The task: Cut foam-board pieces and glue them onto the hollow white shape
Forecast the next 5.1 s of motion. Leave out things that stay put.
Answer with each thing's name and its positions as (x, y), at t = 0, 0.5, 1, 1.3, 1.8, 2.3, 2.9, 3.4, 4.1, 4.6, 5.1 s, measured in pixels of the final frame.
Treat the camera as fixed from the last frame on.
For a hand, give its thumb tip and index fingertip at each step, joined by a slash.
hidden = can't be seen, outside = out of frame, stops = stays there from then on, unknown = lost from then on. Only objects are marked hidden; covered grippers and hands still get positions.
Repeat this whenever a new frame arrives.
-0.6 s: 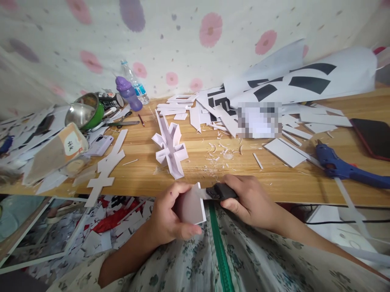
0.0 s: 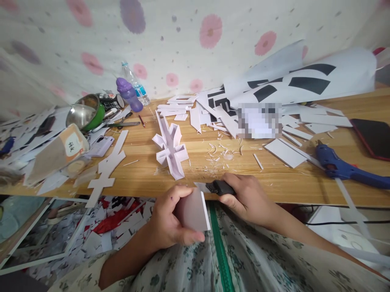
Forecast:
black utility knife: (219, 187) (236, 159) (252, 162) stops
long white foam-board strip: (194, 210) (159, 203) (160, 210) (192, 165) (194, 172) (191, 171) (188, 175) (188, 175) (187, 175) (187, 175) (195, 173)
left hand: (204, 245)/(195, 192) (145, 189)/(177, 186) (127, 227)/(127, 188) (143, 190)/(146, 186) (160, 178)/(165, 174) (172, 176)/(172, 168) (170, 181)/(169, 173) (167, 181)/(169, 174) (171, 181)/(169, 174) (171, 180)/(169, 175) (170, 175)/(171, 178)
right hand: (220, 196)/(222, 190) (238, 163)/(240, 156) (178, 214)/(171, 193) (214, 165)/(208, 164) (217, 165)/(209, 165) (217, 164)/(209, 164) (212, 171)/(204, 170) (212, 173)/(203, 169) (211, 175)/(204, 170) (211, 174)/(203, 169) (217, 163)/(211, 158)

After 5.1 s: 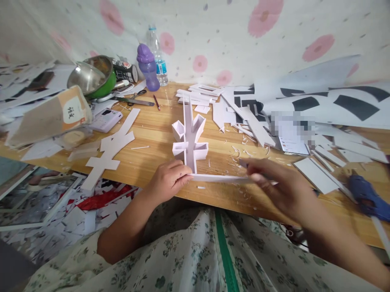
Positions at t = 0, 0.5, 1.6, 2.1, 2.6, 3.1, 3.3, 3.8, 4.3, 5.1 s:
black utility knife: (245, 164) (267, 171) (236, 201) (231, 198) (240, 210) (244, 203) (240, 200) (237, 197) (234, 196) (231, 196)
long white foam-board strip: (222, 178) (241, 179) (239, 159) (240, 159) (259, 170) (276, 182) (276, 181) (275, 179) (273, 179) (278, 179)
hollow white branched shape: (189, 139) (189, 139) (181, 140) (182, 143) stops
left hand: (192, 174)/(191, 177) (191, 174)/(191, 178) (205, 171)/(203, 176) (205, 171)/(205, 176) (211, 179)/(212, 181) (227, 192)/(229, 197) stops
right hand: (254, 173)/(245, 165) (276, 178)/(267, 167) (243, 207)/(226, 182) (238, 208)/(224, 182) (246, 222)/(230, 193) (267, 237)/(248, 203) (267, 235)/(246, 200) (271, 238)/(244, 199) (264, 234)/(239, 198) (256, 225)/(234, 196)

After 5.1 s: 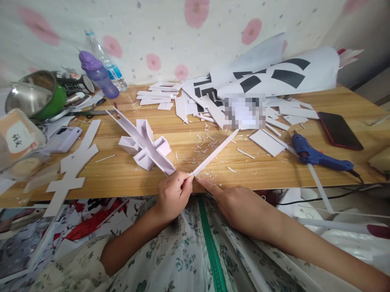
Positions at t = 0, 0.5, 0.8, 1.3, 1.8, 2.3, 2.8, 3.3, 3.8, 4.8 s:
black utility knife: (197, 180) (211, 181) (209, 181) (224, 169) (225, 182) (225, 187) (224, 177) (227, 153) (221, 184) (222, 187)
long white foam-board strip: (214, 153) (228, 152) stops
small white foam-board piece: hidden (173, 177) (181, 174) (206, 184) (205, 173) (207, 180) (211, 185) (216, 200) (200, 176) (205, 183)
left hand: (190, 177)/(191, 182) (166, 173)/(166, 179) (177, 180)/(176, 179) (204, 190)/(200, 187) (208, 177)/(204, 177) (212, 184)/(207, 189) (215, 186)/(217, 189) (214, 194)/(213, 202) (205, 179)/(202, 187) (207, 186)/(209, 194)
right hand: (221, 198)/(201, 179) (212, 183)/(196, 164) (214, 192)/(200, 165) (207, 176)/(207, 170) (223, 195)/(217, 175) (222, 204)/(223, 183) (222, 191)/(224, 176) (222, 164)/(224, 160) (223, 195)/(219, 184) (222, 202)/(220, 188)

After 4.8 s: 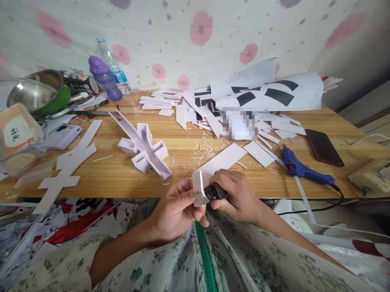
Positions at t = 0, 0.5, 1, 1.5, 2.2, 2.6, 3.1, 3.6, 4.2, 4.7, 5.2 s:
black utility knife: (214, 192) (214, 186) (216, 164) (205, 158) (208, 187) (207, 182) (216, 171) (210, 187) (220, 171) (228, 166) (220, 184)
small white foam-board piece: (199, 187) (200, 192) (200, 194) (189, 186) (192, 195) (194, 193) (193, 189) (194, 192) (195, 183) (199, 190) (201, 183)
left hand: (200, 190)/(201, 198) (199, 193)/(206, 199) (202, 195)/(201, 205) (193, 186)/(187, 199) (190, 193)/(192, 205) (191, 192)/(193, 208) (194, 188)/(194, 201) (191, 191)/(193, 209) (198, 182)/(195, 196) (199, 190)/(197, 201) (196, 189)/(191, 185)
right hand: (212, 206)/(212, 193) (211, 199)/(212, 188) (208, 169)/(215, 169) (203, 164)/(205, 153) (203, 201)/(206, 187) (202, 195)/(207, 183) (210, 180)/(214, 176) (206, 198)/(209, 187) (205, 179)/(202, 172) (210, 167)/(212, 175) (200, 191)/(206, 199)

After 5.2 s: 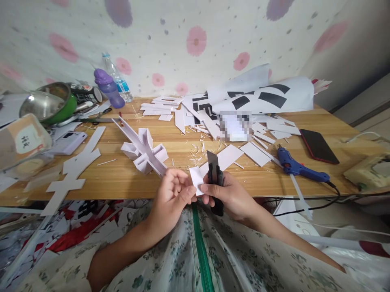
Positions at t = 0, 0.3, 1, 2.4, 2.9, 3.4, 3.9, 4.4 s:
black utility knife: (215, 181) (206, 187) (216, 179) (222, 171) (209, 185) (206, 183) (212, 171) (206, 185)
small white foam-board piece: (197, 181) (188, 187) (153, 167) (199, 185) (195, 186) (190, 191) (193, 201) (189, 191)
left hand: (194, 186)/(189, 183) (181, 193)/(193, 193) (152, 165)/(152, 168) (199, 183)/(189, 185) (196, 180)/(192, 184) (189, 182)/(189, 183) (191, 184)/(190, 191) (191, 181)/(188, 186)
right hand: (197, 187)/(203, 196) (191, 191)/(196, 202) (202, 174)/(201, 179) (203, 177)/(206, 176) (208, 194)/(207, 183) (203, 193)/(205, 182) (207, 178)/(209, 176) (202, 194)/(203, 185)

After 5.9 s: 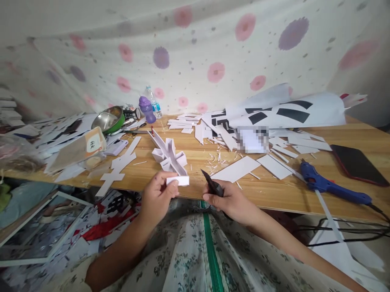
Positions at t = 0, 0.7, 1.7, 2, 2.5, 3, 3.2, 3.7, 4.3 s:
black utility knife: (214, 189) (229, 180) (228, 176) (227, 172) (227, 171) (225, 180) (224, 182) (225, 181) (224, 179)
small white foam-board piece: (178, 181) (176, 167) (185, 166) (211, 178) stops
left hand: (178, 181)/(177, 177) (174, 165)/(174, 164) (179, 165)/(180, 163) (209, 186)/(210, 184) (214, 173)/(211, 170) stops
right hand: (203, 194)/(208, 196) (217, 177)/(218, 179) (217, 175)/(212, 177) (215, 166)/(212, 170) (223, 176)/(216, 159) (218, 184)/(221, 177) (218, 186)/(221, 179) (219, 184)/(221, 178) (218, 183)/(220, 177)

